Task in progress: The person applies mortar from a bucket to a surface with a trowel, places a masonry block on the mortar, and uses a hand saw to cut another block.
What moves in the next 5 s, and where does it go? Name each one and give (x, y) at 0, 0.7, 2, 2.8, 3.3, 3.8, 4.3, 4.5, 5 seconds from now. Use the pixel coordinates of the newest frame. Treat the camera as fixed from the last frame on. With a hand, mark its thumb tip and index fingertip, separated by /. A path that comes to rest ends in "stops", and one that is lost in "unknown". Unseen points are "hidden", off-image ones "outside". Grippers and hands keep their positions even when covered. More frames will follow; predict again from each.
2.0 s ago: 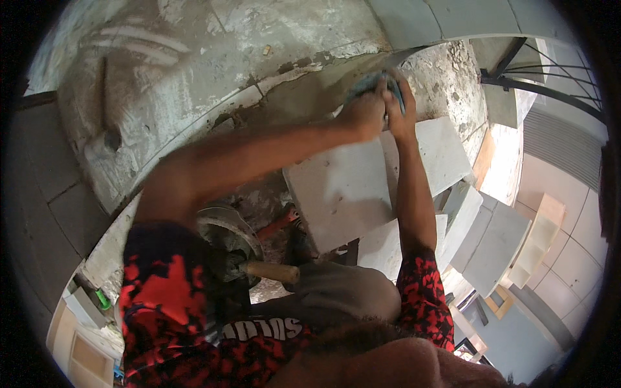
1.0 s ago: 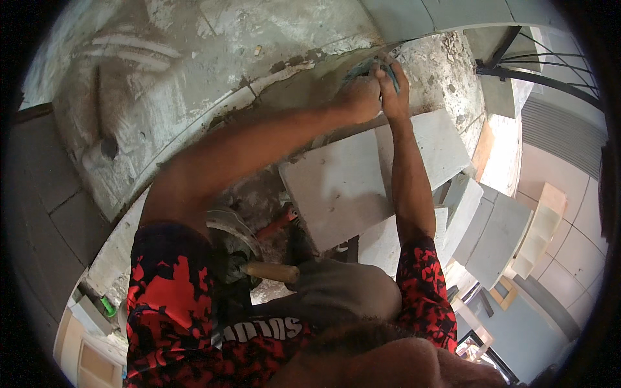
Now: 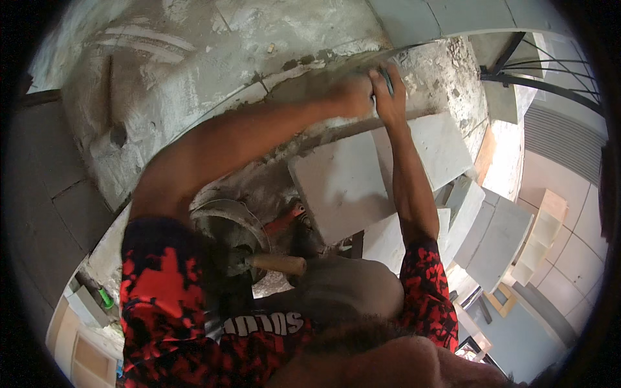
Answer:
hand saw with teal handle: (382, 70) (381, 75) (379, 77) (380, 76) (364, 87) (361, 77) (383, 76) (353, 102) (372, 78)
left hand: (373, 108)/(373, 80) (381, 112)/(383, 93) (372, 110)/(371, 102) (372, 103)/(370, 93) (351, 103)/(358, 90) (356, 97)/(353, 88) (359, 103)/(355, 97) (343, 122)/(347, 106) (354, 109)/(348, 98)
right hand: (374, 79)/(375, 73) (381, 91)/(384, 81) (375, 85)/(377, 81) (365, 81)/(372, 73) (349, 83)/(360, 73) (345, 73)/(357, 64) (356, 77)/(365, 69) (338, 100)/(346, 90) (357, 74)/(361, 73)

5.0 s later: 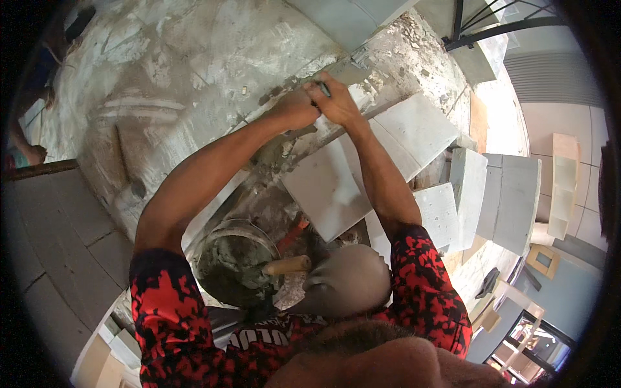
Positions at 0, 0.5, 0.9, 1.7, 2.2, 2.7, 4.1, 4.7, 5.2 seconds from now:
hand saw with teal handle: (323, 86) (311, 105) (296, 89) (303, 144) (317, 94) (321, 87) (320, 94) (347, 101) (360, 102)
left hand: (317, 118)/(312, 111) (314, 124)/(309, 117) (303, 122)/(294, 117) (304, 198)/(298, 185) (315, 120)/(309, 109) (308, 116)/(303, 111) (310, 139)/(302, 131) (351, 148)/(347, 127) (359, 158)/(352, 152)
right hand: (306, 89)/(312, 86) (295, 103)/(304, 95) (283, 96)/(294, 93) (295, 178)/(310, 160) (299, 96)/(316, 87) (297, 88)/(309, 82) (295, 119)/(309, 108) (345, 126)/(353, 109) (356, 135)/(357, 122)

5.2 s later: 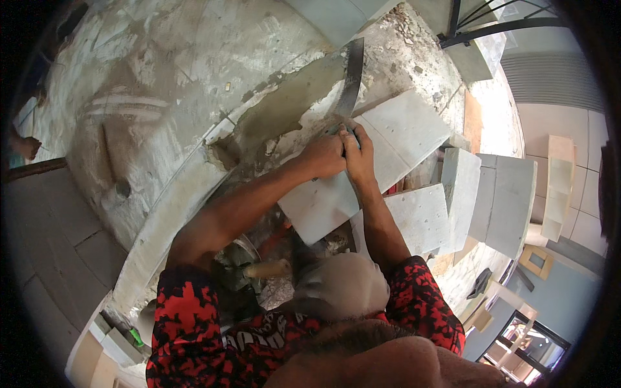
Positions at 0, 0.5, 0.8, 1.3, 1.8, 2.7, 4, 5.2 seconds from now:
hand saw with teal handle: (346, 102) (330, 98) (320, 107) (377, 95) (283, 156) (137, 165) (156, 126) (156, 126)
trowel with wooden handle: (248, 272) (248, 272) (248, 272) (248, 272) (248, 272) (245, 275) (374, 95) (380, 86)
left hand: (344, 160)/(338, 154) (335, 159)/(336, 124) (334, 162)/(335, 133) (366, 146)/(377, 121) (260, 213)/(270, 153) (140, 192)/(135, 168) (173, 212)/(158, 187) (175, 216)/(156, 191)
right hand: (341, 136)/(344, 122) (349, 147)/(345, 119) (345, 148)/(341, 127) (380, 136)/(386, 114) (384, 185)/(394, 166) (280, 273)/(261, 259) (387, 105)/(391, 95) (399, 92)/(401, 81)

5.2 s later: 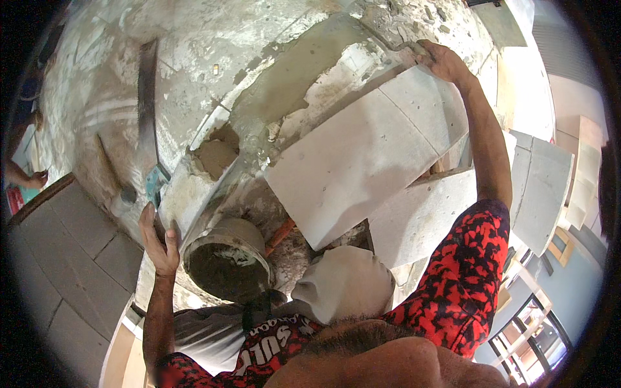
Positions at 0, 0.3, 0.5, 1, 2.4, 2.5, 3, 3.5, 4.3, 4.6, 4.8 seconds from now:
trowel with wooden handle: (400, 48) (430, 33) (401, 25) (407, 27) (393, 19) (392, 19) (408, 16) (476, 53) (223, 269) (239, 280) (246, 291)
left hand: (172, 229)/(151, 204) (171, 229)/(151, 204) (170, 231)/(149, 207) (171, 231)/(150, 206) (172, 229)/(151, 206) (172, 229)/(150, 206) (173, 229)/(151, 205) (171, 224)/(153, 200) (172, 218)/(150, 193) (174, 215)/(152, 191) (178, 210)/(155, 187)
right hand: (424, 54)/(425, 41) (441, 45)/(444, 36) (420, 34)/(423, 24) (421, 35)/(427, 27) (409, 29)/(413, 22) (415, 25)/(417, 22) (419, 25)/(426, 25) (478, 66)/(475, 72) (269, 261)/(248, 248) (281, 271)/(258, 254) (282, 279)/(267, 259)

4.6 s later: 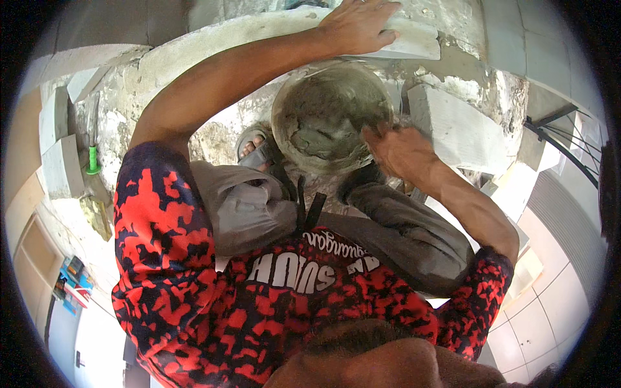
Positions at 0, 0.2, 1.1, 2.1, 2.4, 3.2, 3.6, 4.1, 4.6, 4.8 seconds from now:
trowel with wooden handle: (354, 134) (353, 151) (348, 127) (357, 164) (406, 151) (501, 103) (493, 99) (516, 126) (446, 159) (383, 139)
left hand: (394, 33)/(395, 4) (393, 34)/(394, 5) (396, 34)/(399, 6) (392, 35)/(395, 7) (387, 34)/(385, 4) (377, 33)/(378, 3) (376, 33)/(370, 2) (388, 35)/(382, 5) (375, 55)/(383, 32) (303, 88)/(299, 75)
right hand: (386, 158)/(371, 130) (385, 165)/(374, 141) (388, 151)/(373, 130) (391, 187)/(384, 176) (421, 186)/(414, 163) (499, 120)/(504, 118) (498, 117)/(500, 114) (509, 136)/(509, 138) (461, 178)/(465, 145) (410, 171)/(408, 148)

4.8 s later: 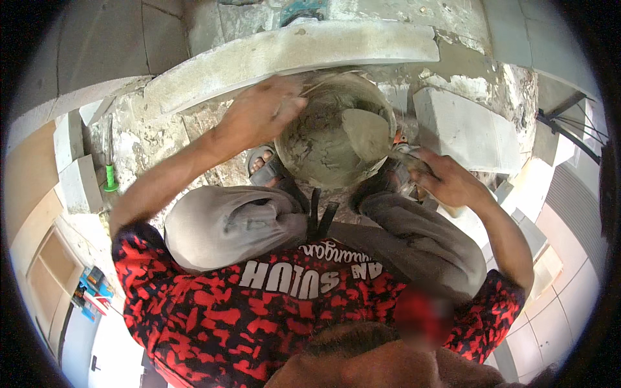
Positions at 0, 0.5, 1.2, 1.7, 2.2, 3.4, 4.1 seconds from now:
trowel with wooden handle: (386, 147) (363, 161) (367, 179) (483, 139) (511, 96) (496, 80) (495, 74)
mortar bucket: (335, 130) (342, 140) (359, 132) (332, 131) (317, 130) stops
left hand: (300, 105)/(297, 91) (309, 118)/(316, 116) (327, 116)/(325, 118) (275, 111)/(276, 113) (246, 111)/(250, 110) (237, 115)/(239, 111) (237, 115)/(241, 109)
right hand: (415, 178)/(413, 154) (372, 164)/(369, 163) (384, 201)/(381, 185) (479, 156)/(471, 151) (505, 106)/(501, 108) (495, 92)/(498, 93) (490, 87)/(494, 86)

